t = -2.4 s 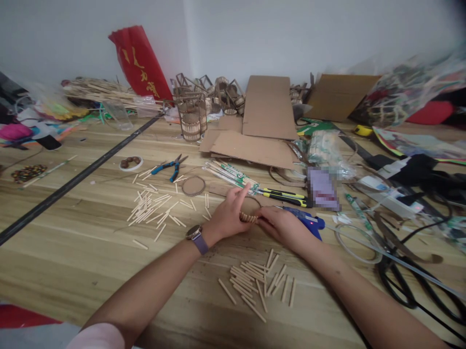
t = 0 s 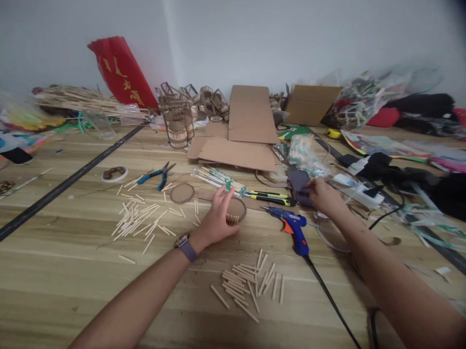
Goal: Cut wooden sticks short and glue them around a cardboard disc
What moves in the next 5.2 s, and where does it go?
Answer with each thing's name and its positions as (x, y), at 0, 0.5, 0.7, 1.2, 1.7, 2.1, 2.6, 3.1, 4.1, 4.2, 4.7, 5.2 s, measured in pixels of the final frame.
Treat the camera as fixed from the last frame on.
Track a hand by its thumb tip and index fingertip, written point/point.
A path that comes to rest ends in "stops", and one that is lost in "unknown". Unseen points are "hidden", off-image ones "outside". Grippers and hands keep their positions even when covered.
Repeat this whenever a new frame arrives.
blue hot glue gun: (294, 224) (295, 223) (295, 224) (302, 217) (285, 229) (280, 231) (277, 233) (276, 233) (275, 233) (275, 233) (279, 230) (294, 220)
right hand: (304, 189)/(305, 185) (286, 229)/(303, 241) (291, 232)/(303, 239) (293, 233)/(290, 233) (269, 235)/(268, 235) (266, 236)/(260, 233) (265, 236)/(259, 234) (263, 236)/(257, 232) (264, 237)/(258, 233) (263, 237)/(258, 233) (265, 233)/(264, 235) (295, 224)/(301, 234)

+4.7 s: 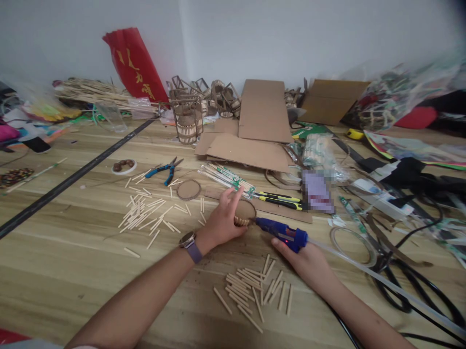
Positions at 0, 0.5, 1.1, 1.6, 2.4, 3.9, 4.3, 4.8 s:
blue hot glue gun: (289, 236) (306, 226) stops
short wooden stick: (267, 265) (267, 265) hidden hidden (253, 222) stops
right hand: (273, 238)/(272, 239) (307, 230)/(313, 242) (261, 264)/(265, 269) (258, 251)/(256, 256) (256, 225)/(250, 229) (252, 223)/(248, 229) stops

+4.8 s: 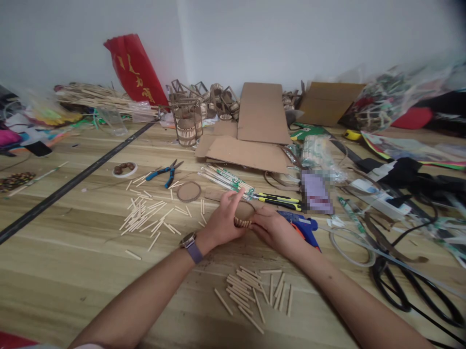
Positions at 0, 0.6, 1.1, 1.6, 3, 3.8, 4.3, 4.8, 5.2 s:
blue hot glue gun: (304, 226) (304, 226) (304, 227) (311, 224) (291, 239) (288, 240) stops
right hand: (250, 224)/(248, 229) (279, 216)/(274, 215) (300, 237)/(308, 242) (309, 235)/(302, 233) (277, 245)/(271, 240) stops

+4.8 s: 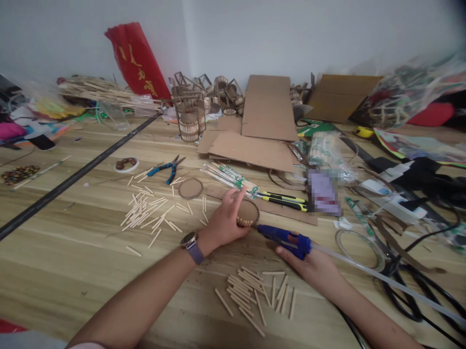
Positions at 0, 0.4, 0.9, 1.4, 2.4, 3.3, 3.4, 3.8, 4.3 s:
blue hot glue gun: (292, 242) (292, 242) (309, 225) (314, 226) stops
short wooden stick: (274, 273) (274, 273) (274, 273) (274, 273) (268, 233) (255, 225) stops
right hand: (278, 246)/(273, 242) (278, 247)/(274, 242) (293, 224)/(289, 230) (308, 229)/(320, 248) (276, 240)/(266, 241) (258, 226)/(255, 231) stops

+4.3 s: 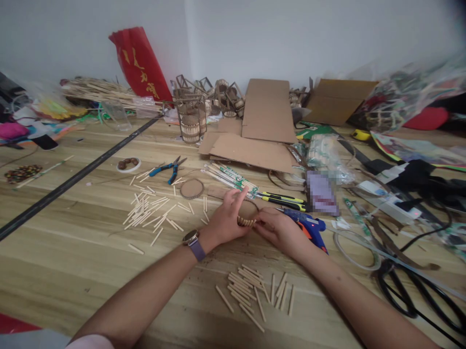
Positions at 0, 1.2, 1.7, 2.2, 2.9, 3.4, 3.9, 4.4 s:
blue hot glue gun: (311, 226) (311, 226) (311, 226) (310, 226) (307, 226) (305, 235) (295, 237) (293, 238)
right hand: (256, 224)/(254, 229) (258, 223)/(252, 221) (307, 228)/(323, 244) unknown

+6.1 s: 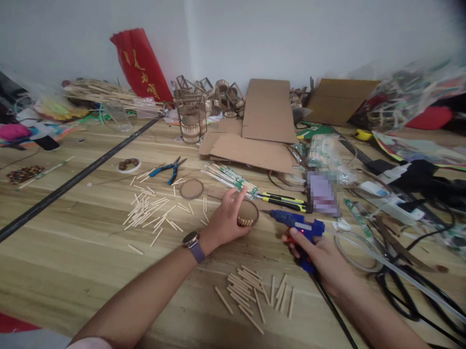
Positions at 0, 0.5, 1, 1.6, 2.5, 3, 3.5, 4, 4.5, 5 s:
short wooden stick: (250, 271) (250, 271) (256, 250) (262, 227) (255, 223) (255, 224) (255, 223) (254, 224) hidden hidden
right hand: (288, 228)/(283, 238) (310, 231)/(314, 245) (255, 276)/(247, 284) (264, 227)/(261, 231) (257, 224)/(253, 227) (259, 223)/(254, 224) (258, 222)/(255, 225) (258, 223)/(252, 219) (306, 227)/(321, 243) unknown

